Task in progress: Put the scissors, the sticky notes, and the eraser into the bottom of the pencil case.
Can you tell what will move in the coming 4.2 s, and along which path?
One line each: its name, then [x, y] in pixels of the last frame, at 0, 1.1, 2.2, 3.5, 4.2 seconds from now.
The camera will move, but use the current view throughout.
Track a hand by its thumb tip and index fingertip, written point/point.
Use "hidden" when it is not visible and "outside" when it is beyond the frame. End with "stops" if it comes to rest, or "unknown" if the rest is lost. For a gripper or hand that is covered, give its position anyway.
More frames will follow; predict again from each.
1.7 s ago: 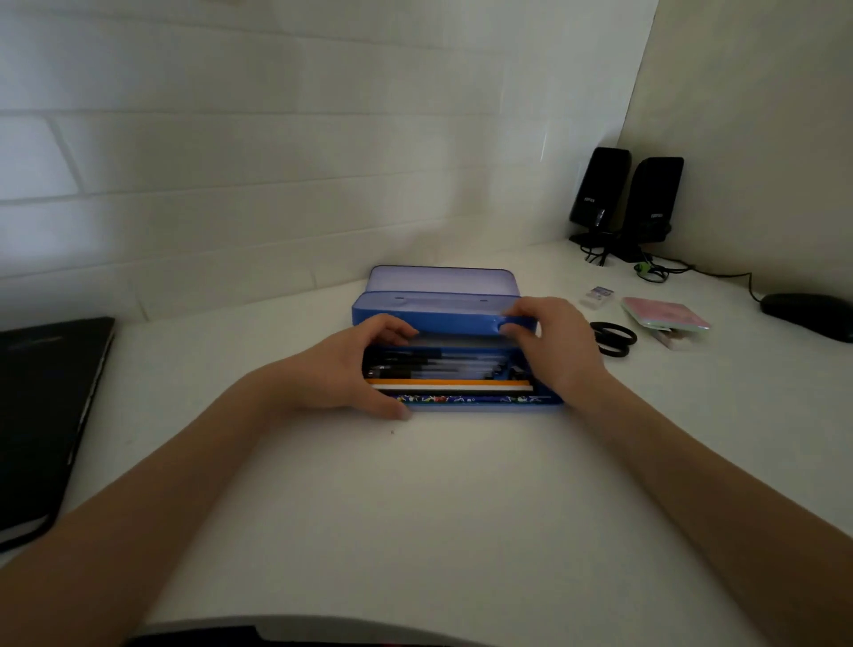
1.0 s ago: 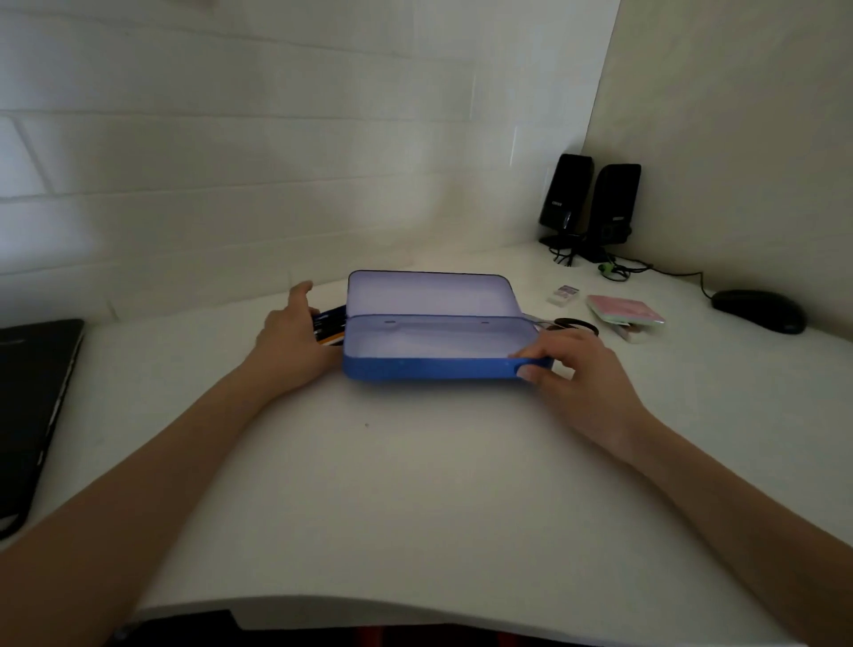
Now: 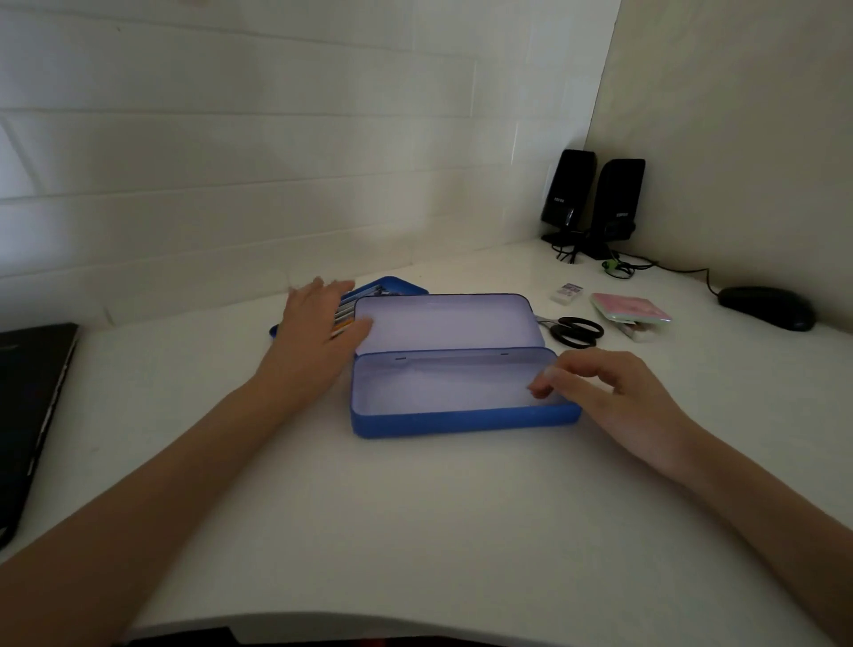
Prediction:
black-handled scissors: [565, 328] [566, 325] [481, 385] [491, 388] [546, 370]
left hand: [371, 314]/[353, 281] [388, 355]/[397, 321] [377, 359]/[403, 317] [382, 353]/[402, 339] [381, 354]/[402, 338]
right hand: [542, 373]/[533, 396] [559, 323]/[561, 313] [498, 367]/[474, 362] [490, 400]/[470, 387] [574, 288]/[566, 272]

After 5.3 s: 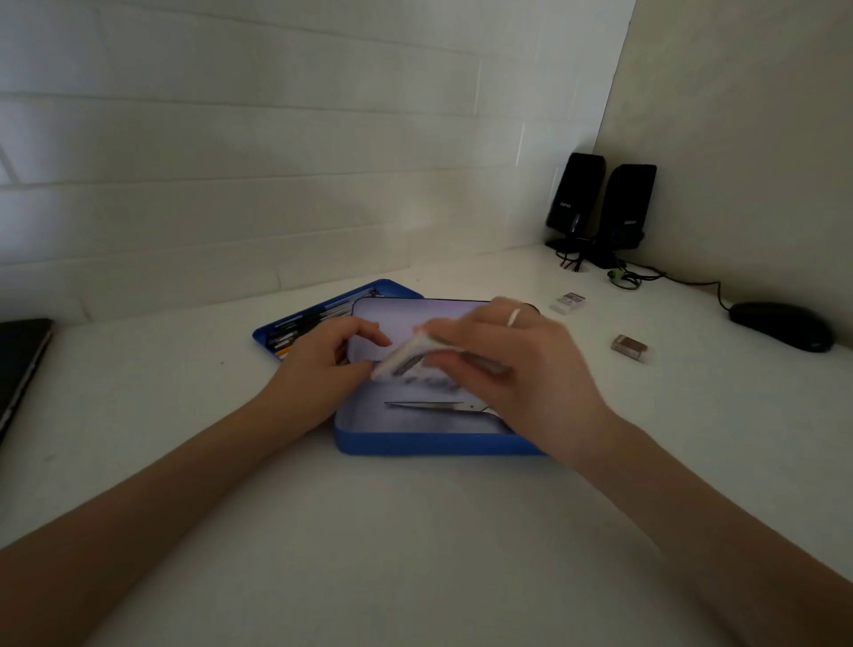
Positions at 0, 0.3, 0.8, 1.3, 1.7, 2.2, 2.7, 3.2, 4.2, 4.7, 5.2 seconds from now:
black-handled scissors: [467, 408] [467, 408] [467, 408] [467, 408] [476, 412] [485, 415] [466, 411] [472, 406] stops
pink sticky notes pad: [424, 352] [383, 397] [379, 396] [381, 394] [389, 397] stops
eraser in brown sleeve: [629, 347] [629, 347] [629, 347] [629, 347] [629, 347] [629, 347] [629, 347] [592, 358] [525, 377] stops
left hand: [372, 362]/[389, 342] [359, 356]/[387, 341] [358, 361]/[389, 340] [350, 365]/[390, 338] [371, 365]/[392, 338] [399, 369]/[392, 337] [394, 369]/[391, 338] [389, 370]/[390, 340] [382, 367]/[388, 339] [380, 364]/[388, 339] [381, 360]/[390, 339]
right hand: [434, 347]/[419, 324] [392, 418]/[381, 396] [393, 410]/[378, 389] [394, 411]/[394, 415] [416, 373]/[443, 416] [465, 390]/[459, 412] [501, 357]/[464, 398] [595, 336]/[585, 301] [516, 387]/[507, 338] [511, 371]/[525, 331] [574, 311]/[558, 297]

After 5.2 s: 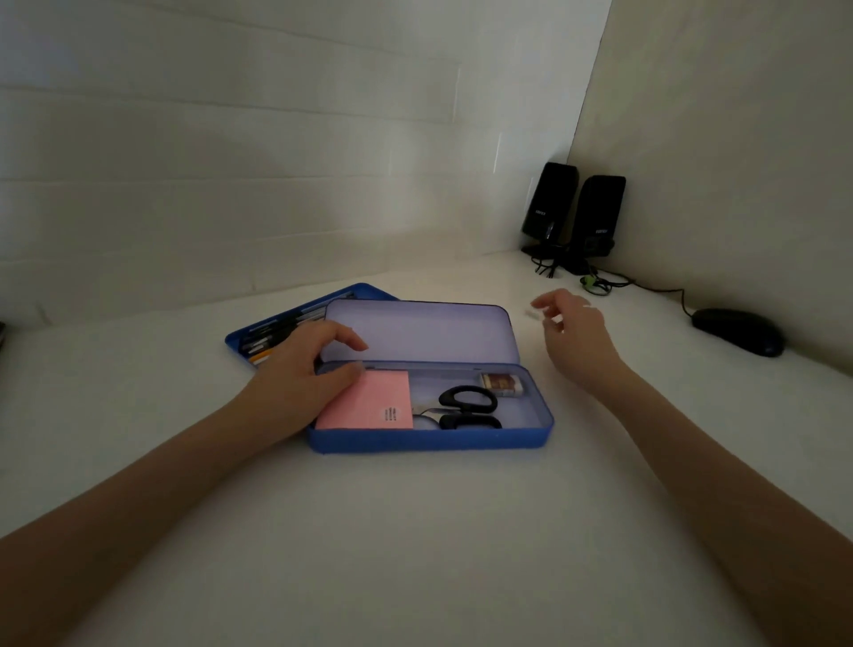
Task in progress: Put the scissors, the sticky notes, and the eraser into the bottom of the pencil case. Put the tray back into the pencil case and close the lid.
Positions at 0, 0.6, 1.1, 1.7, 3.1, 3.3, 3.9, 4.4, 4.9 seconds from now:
blue tray of pens and pencils: [305, 316] [305, 316] [305, 316] [305, 316] [311, 322] [309, 321] [285, 284] [400, 312] [467, 359]
white eraser in printed sleeve: [536, 311] [532, 317] [491, 396] [550, 408] [550, 408] [550, 408] [550, 408] hidden hidden
left hand: [358, 365]/[367, 345] [357, 361]/[368, 344] [355, 362]/[368, 346] [353, 364]/[367, 345] [313, 367]/[256, 292] [303, 360]/[261, 293] [272, 317]/[220, 266] [372, 369]/[327, 282] [414, 401]/[395, 333]
right hand: [548, 317]/[533, 303] [537, 320]/[541, 311] [494, 359]/[485, 344] [513, 386]/[493, 386] [520, 348]/[504, 346] [418, 417]/[401, 423] [405, 440]/[387, 388] [560, 291]/[544, 297] [572, 344]/[558, 331]

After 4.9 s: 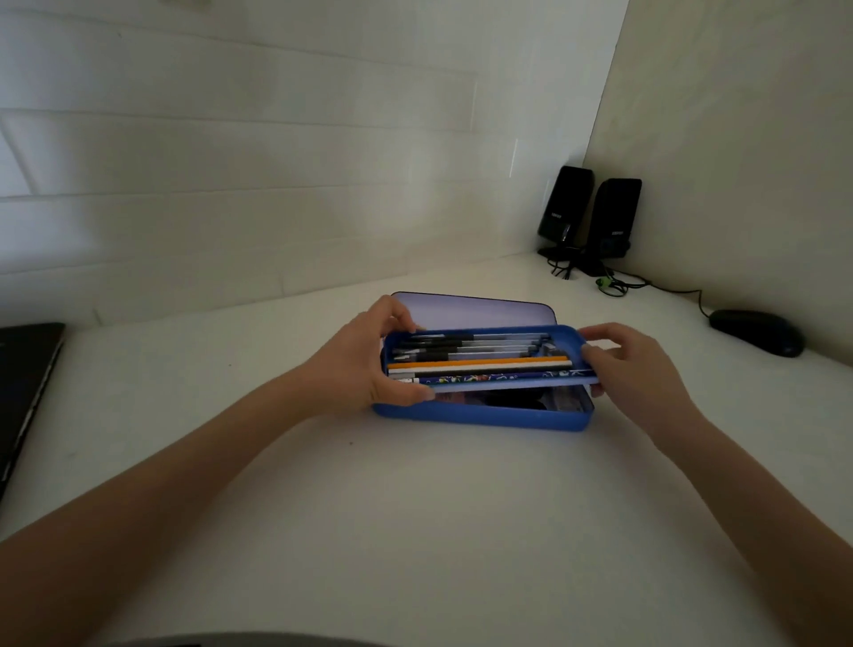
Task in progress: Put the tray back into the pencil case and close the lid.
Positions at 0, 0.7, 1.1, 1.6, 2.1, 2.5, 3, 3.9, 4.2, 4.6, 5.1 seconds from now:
blue tray of pens and pencils: [485, 358] [477, 377] stops
left hand: [435, 396]/[417, 332] [412, 410]/[425, 337] [420, 405]/[430, 328] [418, 404]/[416, 316] [406, 405]/[421, 325] stops
right hand: [586, 344]/[573, 331] [573, 371]/[560, 333] [574, 369]/[558, 339] [561, 363]/[557, 338] [522, 371]/[532, 335] [539, 353]/[534, 341] [545, 348]/[521, 357] [544, 346]/[512, 357] [537, 352]/[507, 361] [556, 339]/[524, 348] [523, 370]/[522, 366]

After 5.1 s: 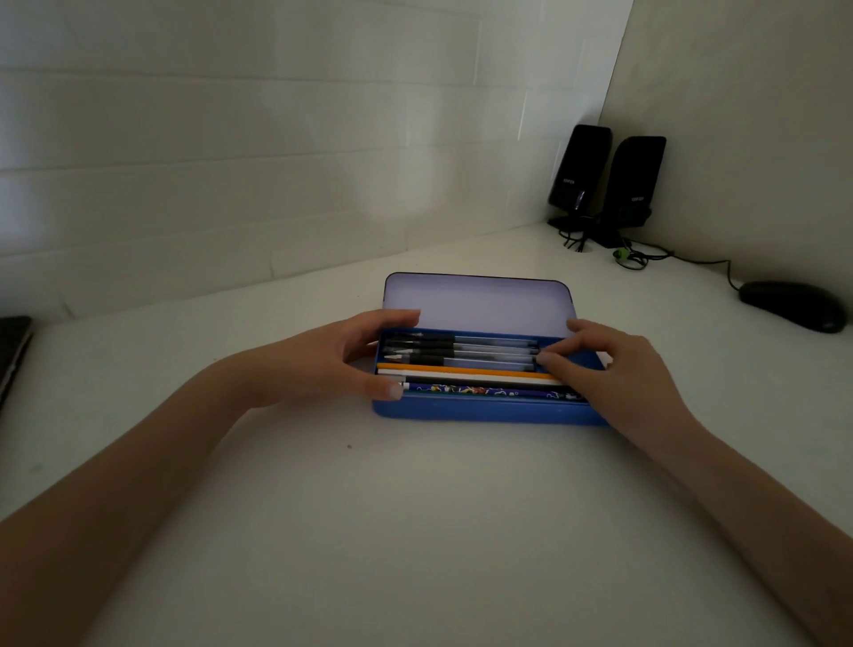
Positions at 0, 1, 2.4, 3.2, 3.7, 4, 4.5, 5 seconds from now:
clear pen with black grip: hidden [458, 347] [459, 345] [459, 343] [465, 350] [465, 348] [477, 340] [469, 346]
left hand: [406, 401]/[424, 320] [402, 397]/[425, 317] [403, 396]/[431, 328] [405, 364]/[421, 341] [402, 342]/[400, 346] [406, 327]/[414, 339] [404, 353]/[406, 351] [407, 360]/[408, 349]
right hand: [539, 357]/[537, 353] [536, 353]/[531, 357] [534, 361]/[526, 353] [524, 362]/[523, 357] [512, 375]/[519, 357] [532, 338]/[518, 340] [551, 323]/[538, 322] [534, 337]/[520, 344]

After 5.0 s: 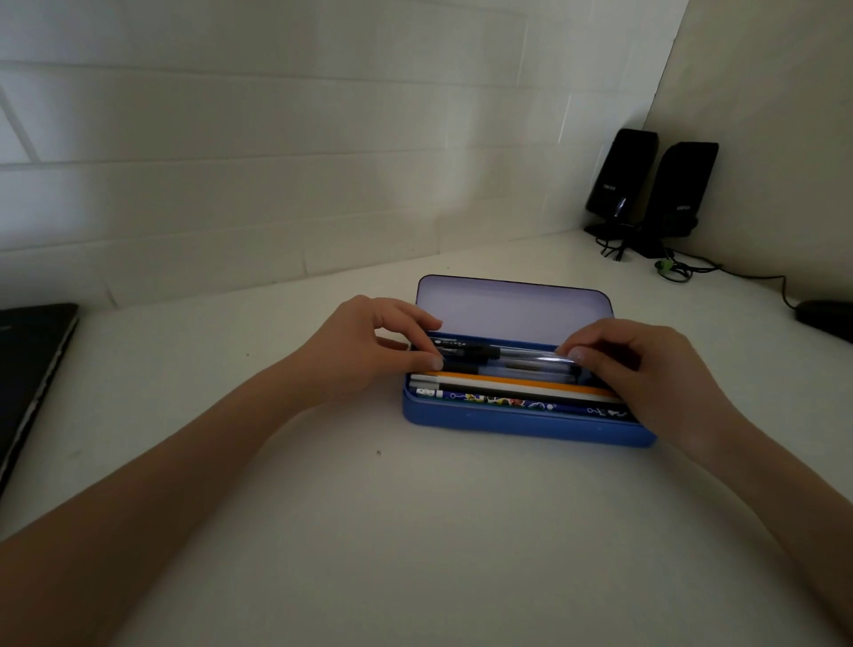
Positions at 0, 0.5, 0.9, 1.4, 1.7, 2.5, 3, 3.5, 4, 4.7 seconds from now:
left hand: [439, 365]/[442, 355] [439, 353]/[445, 345] [439, 353]/[447, 345] [436, 350]/[444, 344] [438, 352]/[446, 344] [427, 339]/[442, 327] [428, 340]/[446, 326] [424, 337]/[449, 331] [422, 342]/[452, 335] [419, 333]/[442, 319]
right hand: [574, 349]/[559, 356] [570, 364]/[556, 365] [584, 362]/[581, 355] [583, 362]/[574, 365] [593, 332]/[589, 355] [591, 337]/[584, 343] [583, 355]/[578, 353] [589, 353]/[574, 354] [584, 358]/[583, 361] [571, 342]/[579, 337]

